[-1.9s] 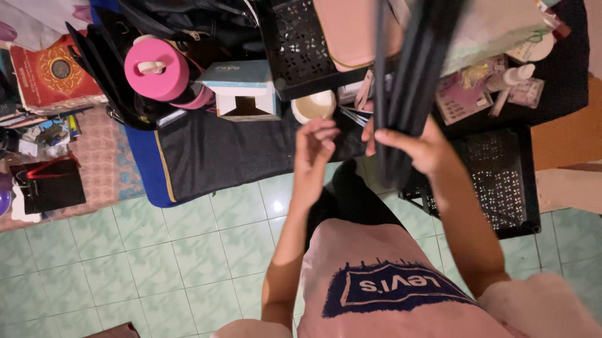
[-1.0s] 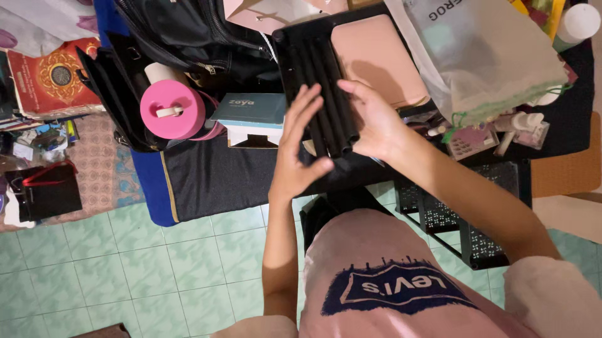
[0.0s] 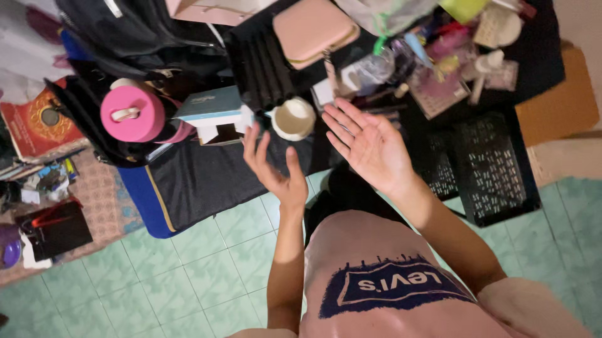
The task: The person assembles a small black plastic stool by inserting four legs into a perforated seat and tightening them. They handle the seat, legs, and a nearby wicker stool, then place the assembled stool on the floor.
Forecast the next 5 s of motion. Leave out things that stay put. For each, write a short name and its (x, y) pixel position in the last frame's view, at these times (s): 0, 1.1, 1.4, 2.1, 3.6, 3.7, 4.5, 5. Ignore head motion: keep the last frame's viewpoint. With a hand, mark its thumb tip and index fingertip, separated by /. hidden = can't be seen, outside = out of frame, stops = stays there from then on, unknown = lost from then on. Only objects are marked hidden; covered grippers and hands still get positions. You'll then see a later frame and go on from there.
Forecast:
black perforated plastic tray: (491, 169) (506, 185) (493, 193) (504, 204) (508, 201) (493, 204) (542, 213) (559, 227)
black plastic rack frame with legs: (435, 174) hidden hidden (460, 155) (460, 156) (461, 158) (458, 186) (526, 199)
left hand: (291, 146)/(272, 135) (452, 196)/(446, 179) (443, 187)/(432, 176) (448, 176)/(451, 158) (444, 170)/(448, 162) (445, 172)/(448, 164) (449, 210)/(455, 206) (487, 186)/(494, 180)
right hand: (370, 118)/(339, 103) (535, 218)/(543, 215) (528, 215)/(531, 209) (484, 170)/(499, 159) (501, 177)/(517, 166) (519, 201)/(540, 195) (557, 200)/(557, 196) (497, 181)/(505, 184)

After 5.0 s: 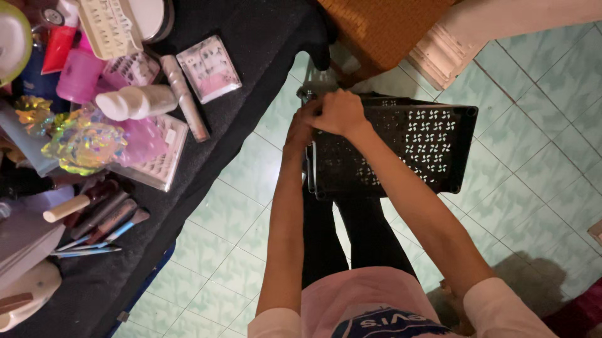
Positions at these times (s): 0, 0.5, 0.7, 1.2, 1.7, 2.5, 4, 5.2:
black perforated plastic tray: (393, 152) (395, 151) (396, 153) (386, 143) (362, 152) (365, 174) (357, 173) (394, 168)
black plastic rack frame with legs: (376, 100) (380, 100) (381, 101) (374, 93) (331, 106) (321, 158) (312, 162) (315, 145)
left hand: (319, 114)/(324, 99) (323, 111)/(329, 102) (318, 110)/(326, 103) (303, 103)/(315, 105) (292, 150)/(297, 145) (338, 119)/(348, 96) (318, 110)/(319, 101) (322, 130)/(327, 100)
right hand: (304, 119)/(327, 108) (311, 117)/(319, 110) (309, 113)/(319, 107) (302, 111)/(313, 101) (427, 99)/(433, 99) (347, 104)/(361, 101) (392, 108)/(415, 95) (333, 126)/(349, 110)

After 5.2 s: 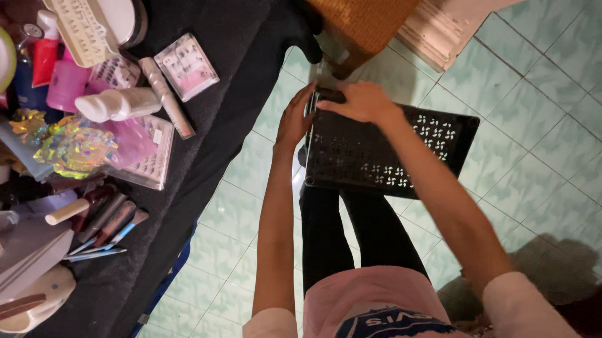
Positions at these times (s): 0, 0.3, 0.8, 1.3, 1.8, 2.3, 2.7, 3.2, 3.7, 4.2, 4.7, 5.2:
black perforated plastic tray: (390, 150) (390, 151) (392, 148) (396, 148) (396, 149) (383, 160) (386, 153) (385, 156) (376, 140) (374, 138) (376, 129) (385, 127)
black plastic rack frame with legs: (309, 131) (382, 99) (387, 100) (389, 99) (388, 98) (373, 105) (370, 99) (368, 100) (370, 87) (211, 98) stops
left hand: (313, 115)/(314, 84) (315, 110)/(323, 92) (315, 110)/(326, 93) (316, 111)/(326, 93) (312, 123)/(327, 94) (319, 109)/(327, 108) (324, 109)/(324, 112) (324, 110)/(324, 113) (299, 112)/(294, 101) (302, 158)/(302, 150) (308, 153)/(300, 143) (303, 150)/(301, 140)
right hand: (320, 110)/(339, 92) (311, 106)/(323, 99) (316, 110)/(324, 98) (317, 108)/(327, 97) (319, 107)/(328, 95) (302, 125)/(313, 112) (303, 129)/(315, 114) (301, 127)/(314, 114) (291, 112)/(308, 97) (331, 119)/(344, 90) (435, 139)/(433, 136) (461, 136)/(458, 126)

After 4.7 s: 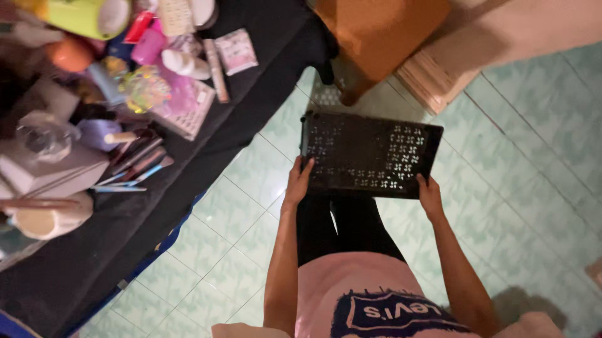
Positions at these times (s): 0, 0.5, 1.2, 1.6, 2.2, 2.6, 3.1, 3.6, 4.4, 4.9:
black perforated plastic tray: (371, 157) (378, 155) (243, 187) (110, 203) outside outside outside outside outside hidden
left hand: (311, 161)/(305, 155) (307, 158)/(307, 153) (179, 245)/(185, 233) (32, 310)/(11, 283) outside outside outside outside outside (205, 230)/(214, 214)
right hand: (418, 174)/(418, 173) (438, 171)/(438, 164) (308, 170)/(313, 160) (178, 173)/(179, 146) outside outside outside outside outside (224, 220)/(228, 201)

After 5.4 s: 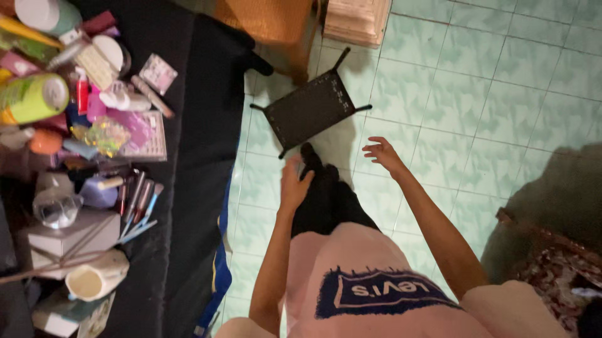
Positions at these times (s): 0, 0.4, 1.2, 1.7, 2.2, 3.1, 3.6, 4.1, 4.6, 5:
black plastic rack frame with legs: (309, 111) (313, 108) (307, 52) outside outside outside outside outside outside outside
black plastic leg rod: (363, 109) (369, 113) (415, 58) outside outside outside outside outside outside outside
black plastic leg rod: (340, 59) (340, 59) outside outside outside hidden hidden hidden hidden hidden
left hand: (310, 175)/(298, 159) (293, 159)/(285, 147) (238, 70)/(238, 68) outside outside outside outside outside outside outside
right hand: (369, 147)/(370, 138) (365, 116)/(369, 104) (435, 32)/(434, 44) outside outside outside outside outside outside outside

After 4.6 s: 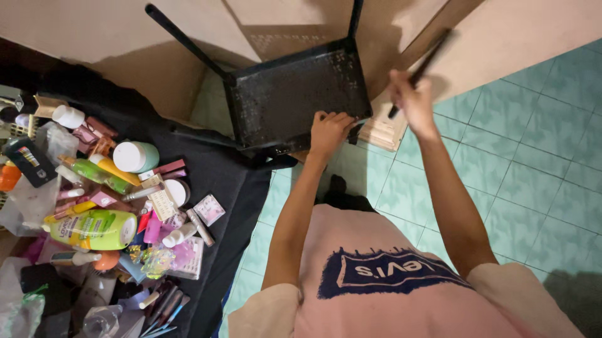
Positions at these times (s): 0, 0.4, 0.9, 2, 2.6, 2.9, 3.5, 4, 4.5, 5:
black plastic rack frame with legs: (297, 96) (298, 89) (304, 107) (304, 108) (301, 104) (298, 68) stops
black plastic leg rod: (420, 72) (386, 25) (374, 28) (366, 35) (358, 47) (333, 76) (232, 175) (99, 291) outside outside
black plastic leg rod: (356, 17) (356, 17) (387, 5) (376, 12) outside (331, 63) (223, 194) (127, 276) outside outside
left hand: (352, 122)/(351, 120) (351, 125)/(354, 119) (357, 109)/(340, 73) (359, 113)/(339, 71) (343, 88)/(332, 68) (329, 121)/(336, 110) (243, 225)/(243, 211) (136, 324)/(135, 304) outside outside
right hand: (395, 74)/(396, 90) (362, 34)/(377, 22) (354, 32)/(359, 43) (350, 32)/(361, 43) (337, 41)/(347, 52) (322, 95)/(323, 103) (237, 197)/(239, 195) (158, 265)/(151, 256) (30, 303)/outside outside

